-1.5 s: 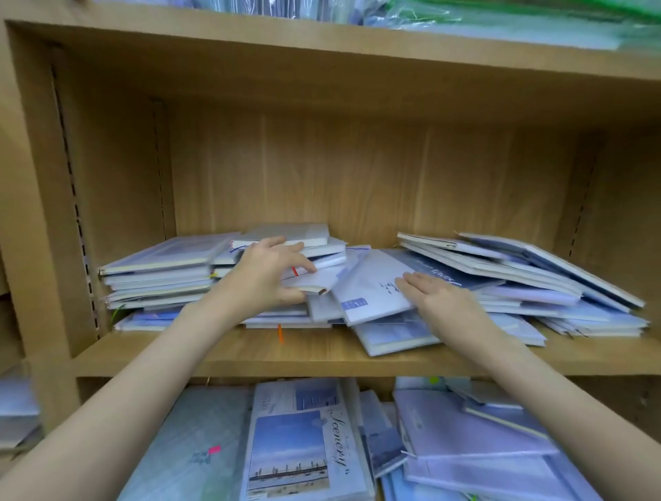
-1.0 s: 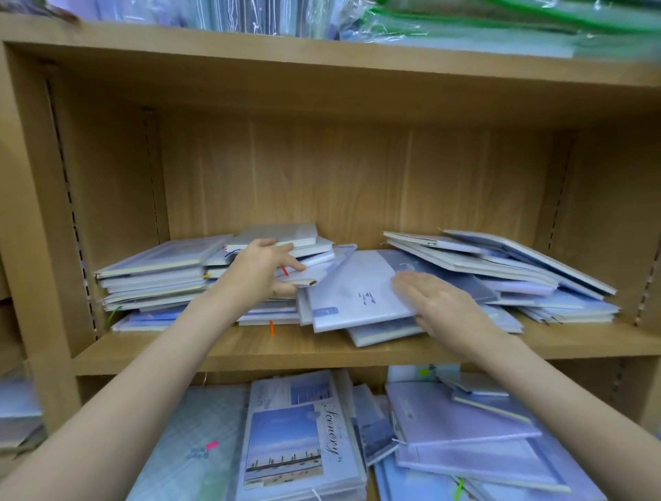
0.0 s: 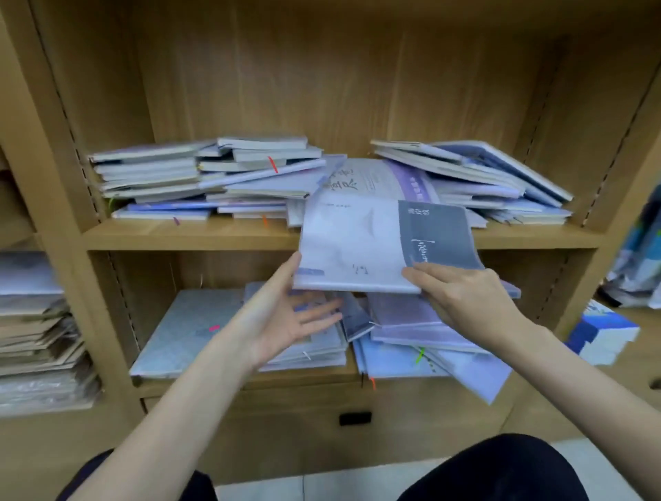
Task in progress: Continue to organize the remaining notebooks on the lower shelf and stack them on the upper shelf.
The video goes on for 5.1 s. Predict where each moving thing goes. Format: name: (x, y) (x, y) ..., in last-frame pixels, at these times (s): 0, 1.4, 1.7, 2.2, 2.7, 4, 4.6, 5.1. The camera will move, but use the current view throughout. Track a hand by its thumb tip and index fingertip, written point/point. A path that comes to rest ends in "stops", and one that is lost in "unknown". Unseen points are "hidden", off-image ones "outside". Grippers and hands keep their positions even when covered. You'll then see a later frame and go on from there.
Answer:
white and dark navy notebook: (384, 243) (324, 319) (299, 310) (293, 309) (292, 309) (288, 314) stops
small blue-violet landscape notebook: (354, 315) (354, 315) (354, 315) (353, 312) (350, 305) (395, 97) (364, 158) (364, 158)
left hand: (316, 259)/(328, 265) (304, 320)/(288, 287) (318, 363)/(321, 319) (297, 357)/(308, 318) (298, 357)/(309, 320) (309, 197)/(316, 189) (386, 285)/(396, 282) (388, 327)/(399, 314)
right hand: (428, 293)/(408, 279) (356, 291)/(352, 289) (371, 307)/(370, 302) (353, 319)/(367, 307) (357, 315)/(356, 307) (443, 112)/(442, 104) (487, 222)/(480, 227) (450, 300)/(449, 288)

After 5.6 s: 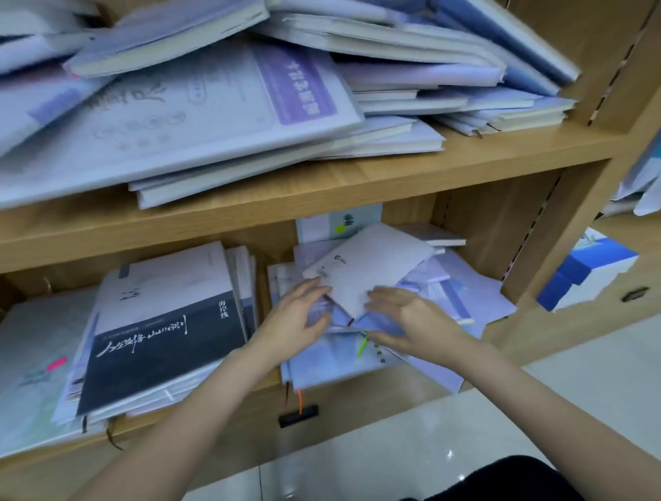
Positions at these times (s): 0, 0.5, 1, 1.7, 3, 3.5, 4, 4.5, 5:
small white notebook with pink sticker: (367, 267) (375, 249) (388, 310) (369, 347) outside (215, 39) hidden hidden hidden
small pale blue patterned notebook: (418, 277) (377, 298) (324, 342) (344, 302) outside outside (199, 4) stops
periwinkle notebook with pink sticker: (432, 236) (432, 236) (432, 236) (432, 236) (432, 236) (432, 236) (432, 236) (413, 237) (414, 270)
left hand: (333, 311)/(331, 284) (348, 281)/(345, 264) (304, 328)/(316, 326) (341, 385)/(327, 335) unknown
right hand: (372, 330)/(370, 307) (404, 294)/(405, 287) (355, 350)/(347, 345) (387, 362)/(387, 349) outside (240, 2)/outside (476, 203)/(467, 192) (387, 251)/(387, 228) (447, 302)/(444, 294)

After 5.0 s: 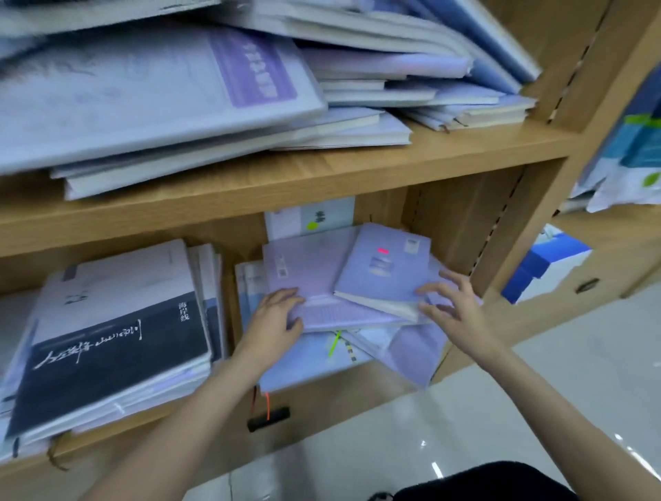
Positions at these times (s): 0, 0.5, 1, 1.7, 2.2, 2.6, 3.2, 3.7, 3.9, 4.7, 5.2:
periwinkle notebook with pink sticker: (384, 267) (390, 271) (420, 295) (271, 320) (272, 318) (257, 332) (239, 403) outside outside outside outside
pale green notebook: (310, 219) (310, 219) (310, 219) (317, 234) (269, 241) (324, 307) (367, 308) outside outside outside outside
left hand: (304, 318)/(304, 298) (321, 348)/(323, 305) (328, 298)/(313, 277) (206, 321)/(198, 290) (202, 316)/(198, 286) (244, 321)/(199, 278) (214, 397)/(239, 352) outside outside (52, 89)/(122, 53) (304, 294)/(305, 263)
right hand: (417, 298)/(415, 289) (409, 298)/(423, 303) (458, 297)/(463, 287) (309, 262)/(306, 229) (314, 244)/(306, 239) (354, 333)/(368, 326) (383, 367)/(393, 334) outside outside outside (400, 278)/(407, 263)

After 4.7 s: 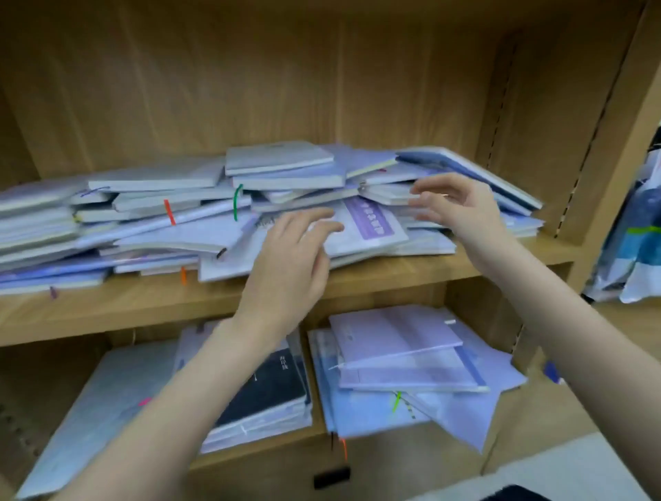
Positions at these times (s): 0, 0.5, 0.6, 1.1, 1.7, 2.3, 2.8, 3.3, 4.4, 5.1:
purple 'In the Wind' notebook: (393, 333) (393, 333) (397, 330) (397, 319) (451, 328) (427, 409) (464, 349) (473, 335) (368, 351) (376, 360)
lilac notebook with darker purple border: (411, 372) (411, 372) (411, 372) (411, 372) (411, 372) (411, 372) (382, 356) (385, 351) (320, 346) (316, 361)
left hand: (315, 244)/(333, 226) (373, 356)/(373, 331) (376, 361)/(371, 325) (358, 340)/(364, 318) (395, 345)/(395, 338) (376, 392)/(382, 387) (379, 390)/(374, 354) (327, 368)/(367, 353) (404, 421)/(382, 371) (382, 422)/(383, 374)
right hand: (422, 196)/(414, 190) (449, 349)/(454, 337) (449, 344)/(455, 335) (438, 313)/(455, 304) (499, 334)/(500, 325) (473, 374)/(475, 388) (496, 358)/(496, 324) (509, 346)/(507, 317) (420, 358)/(426, 356) (448, 370)/(469, 359)

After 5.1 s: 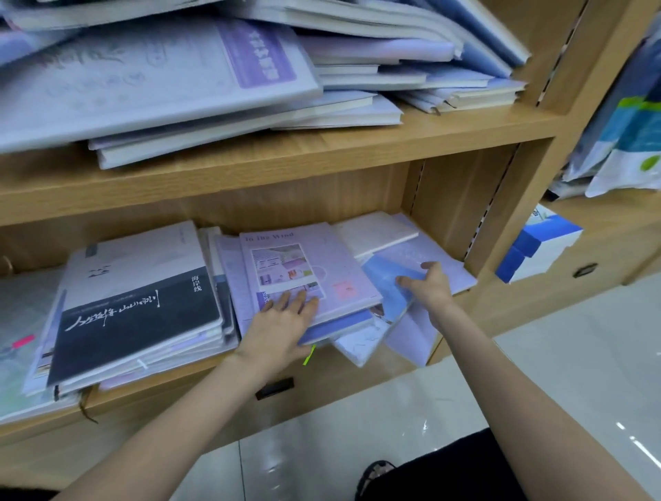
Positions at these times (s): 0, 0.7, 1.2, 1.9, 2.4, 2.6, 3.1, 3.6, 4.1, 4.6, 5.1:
purple 'In the Wind' notebook: (308, 274) (300, 255) (288, 260) stops
lilac notebook with darker purple border: (233, 279) (223, 258) (233, 267) stops
blue house-picture notebook with green ribbon: (377, 305) (355, 304) (425, 254) outside outside outside stops
small white notebook with faint print: (374, 233) (374, 233) (374, 233) (374, 233) (374, 233) (374, 233) (374, 233) (369, 222) (388, 247) hidden outside
left hand: (314, 338)/(317, 288) (295, 293)/(300, 257) (347, 274)/(350, 282) outside outside (276, 189)/(304, 167) (307, 297)/(303, 269) (307, 299)/(302, 273) (303, 278)/(304, 261) (196, 61)/outside (141, 45)/outside
right hand: (393, 278)/(419, 265) (356, 329)/(387, 316) (470, 196)/(485, 169) outside outside (441, 32)/(438, 21) (355, 250)/(371, 245) (354, 227)/(374, 233) (424, 248)/(419, 240) (585, 39)/outside outside

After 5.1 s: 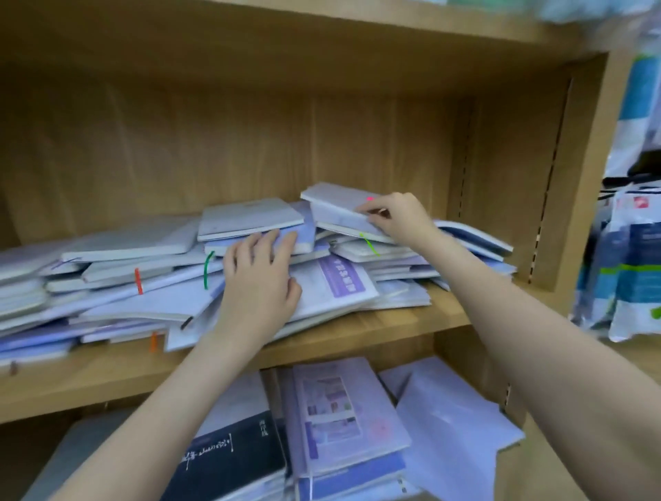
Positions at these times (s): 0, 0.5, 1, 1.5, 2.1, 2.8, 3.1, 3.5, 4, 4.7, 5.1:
small white notebook with faint print: (346, 201) (380, 240) (380, 240) (380, 240) (380, 240) hidden hidden hidden hidden hidden hidden
large plain lavender notebook: (449, 434) (449, 434) (447, 406) (357, 426) (382, 443) (459, 362) (441, 409) (450, 410) (441, 401) (443, 384) (437, 391)
left hand: (287, 280)/(284, 246) (380, 447)/(385, 408) (361, 496)/(356, 434) (317, 441)/(308, 408) (330, 473)/(338, 447) (374, 440)/(380, 418) (396, 438)/(400, 416) (436, 455)/(427, 427) (440, 456)/(425, 434) (439, 435)/(435, 418) (387, 457)/(374, 428)
right hand: (374, 214)/(360, 209) (473, 374)/(476, 360) (472, 402)/(476, 399) (394, 467)/(393, 444) (437, 428)/(438, 423) (456, 384)/(447, 383) (469, 441)/(472, 416) (504, 435)/(513, 423) (490, 424)/(504, 425) (496, 408)/(504, 399) (442, 420)/(442, 412)

